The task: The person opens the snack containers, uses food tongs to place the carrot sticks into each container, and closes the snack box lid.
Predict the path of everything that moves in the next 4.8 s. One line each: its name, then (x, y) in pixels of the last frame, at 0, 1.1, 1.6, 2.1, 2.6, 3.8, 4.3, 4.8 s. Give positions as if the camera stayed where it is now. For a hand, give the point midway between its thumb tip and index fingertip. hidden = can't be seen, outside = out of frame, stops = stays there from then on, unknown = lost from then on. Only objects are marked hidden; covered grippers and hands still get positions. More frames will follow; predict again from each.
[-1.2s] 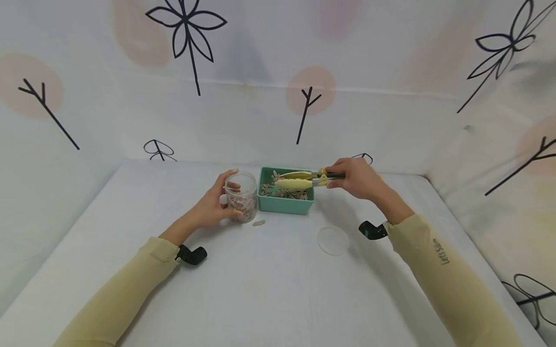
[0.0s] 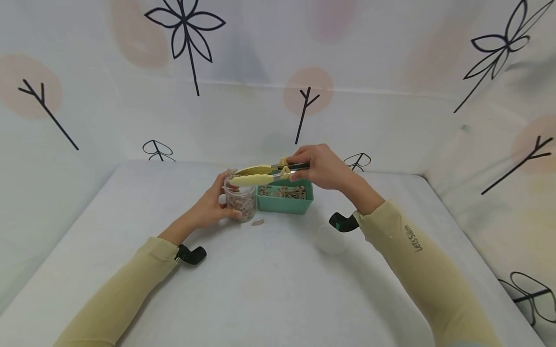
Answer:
yellow food tongs: (278, 173) (286, 169) (320, 175) (323, 171) (319, 177) (314, 168) (296, 165) (283, 174)
bunch of small brownish sticks: hidden hidden hidden hidden hidden (269, 169) (246, 164) hidden
right hand: (296, 171) (301, 169) (335, 172) (331, 174) (329, 181) (330, 167) (314, 164) (300, 172)

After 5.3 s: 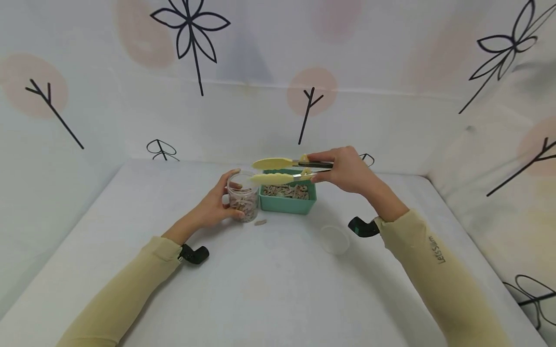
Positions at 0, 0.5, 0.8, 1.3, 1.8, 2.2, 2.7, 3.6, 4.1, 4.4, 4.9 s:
yellow food tongs: (301, 171) (324, 180) (321, 184) (307, 184) (305, 186) (309, 183) (318, 171) (294, 163) (281, 174) (283, 175) (296, 171)
bunch of small brownish sticks: hidden hidden hidden hidden (269, 188) (270, 184) (279, 169) (249, 163) (241, 177) hidden hidden
right hand: (318, 169) (336, 182) (330, 187) (317, 186) (315, 188) (321, 184) (334, 172) (312, 164) (298, 175) (301, 177) (313, 172)

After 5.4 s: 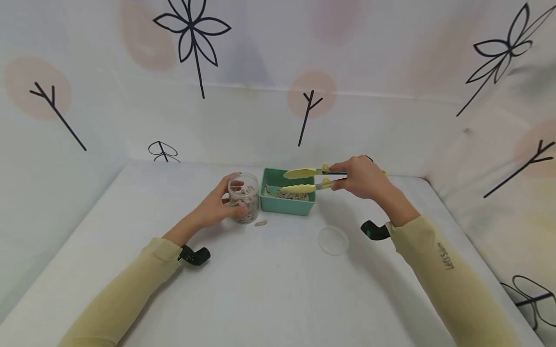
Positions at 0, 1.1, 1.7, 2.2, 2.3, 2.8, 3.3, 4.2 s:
yellow food tongs: (323, 178) (311, 187) (313, 170) (282, 176) (282, 176) (313, 172) (328, 180) (324, 180)
right hand: (339, 180) (324, 189) (330, 174) (301, 179) (300, 180) (329, 175) (341, 183) (334, 182)

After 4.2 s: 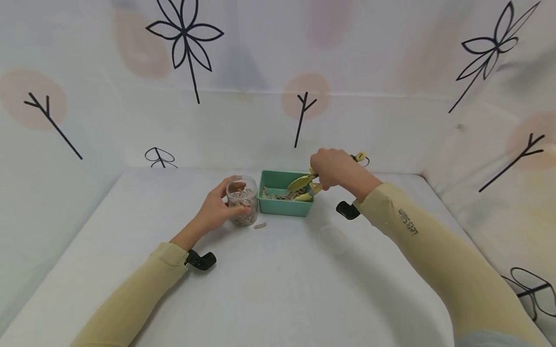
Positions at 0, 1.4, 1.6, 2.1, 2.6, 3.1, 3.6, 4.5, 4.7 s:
yellow food tongs: (320, 180) (303, 191) (303, 191) (308, 188) (302, 189) (302, 190) (312, 176) (280, 175) (283, 176)
right hand: (330, 182) (311, 193) (312, 194) (318, 192) (312, 194) (316, 194) (330, 180) (301, 179) (304, 180)

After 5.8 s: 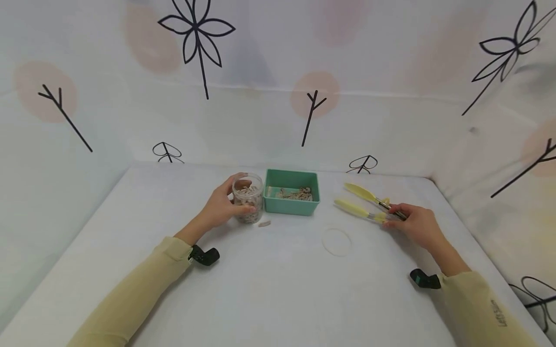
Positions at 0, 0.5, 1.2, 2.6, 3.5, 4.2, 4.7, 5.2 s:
clear plastic snack jar: (248, 199) (248, 198) (248, 199) (248, 198) (247, 197) (270, 219) (278, 232) (283, 235)
round translucent lid: (337, 242) (337, 242) (337, 242) (336, 241) (338, 233) (321, 227) (297, 229) (296, 233)
left hand: (257, 191) (258, 191) (258, 191) (259, 191) (255, 187) (283, 217) (293, 232) (296, 236)
right hand: (395, 221) (394, 222) (399, 218) (343, 242) (349, 232) (326, 227) (307, 229) (304, 232)

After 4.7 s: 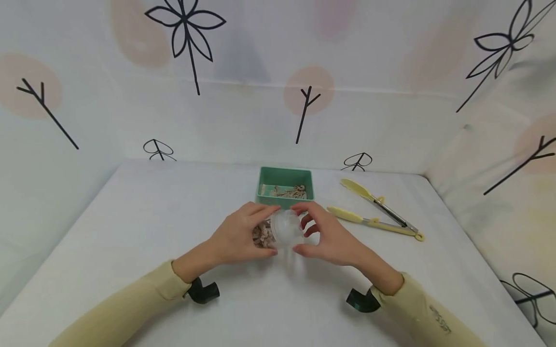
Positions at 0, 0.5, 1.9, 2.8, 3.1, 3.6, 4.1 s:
right hand: (300, 228) (297, 231) (297, 237) (295, 234) (296, 231) (293, 239) (295, 231)

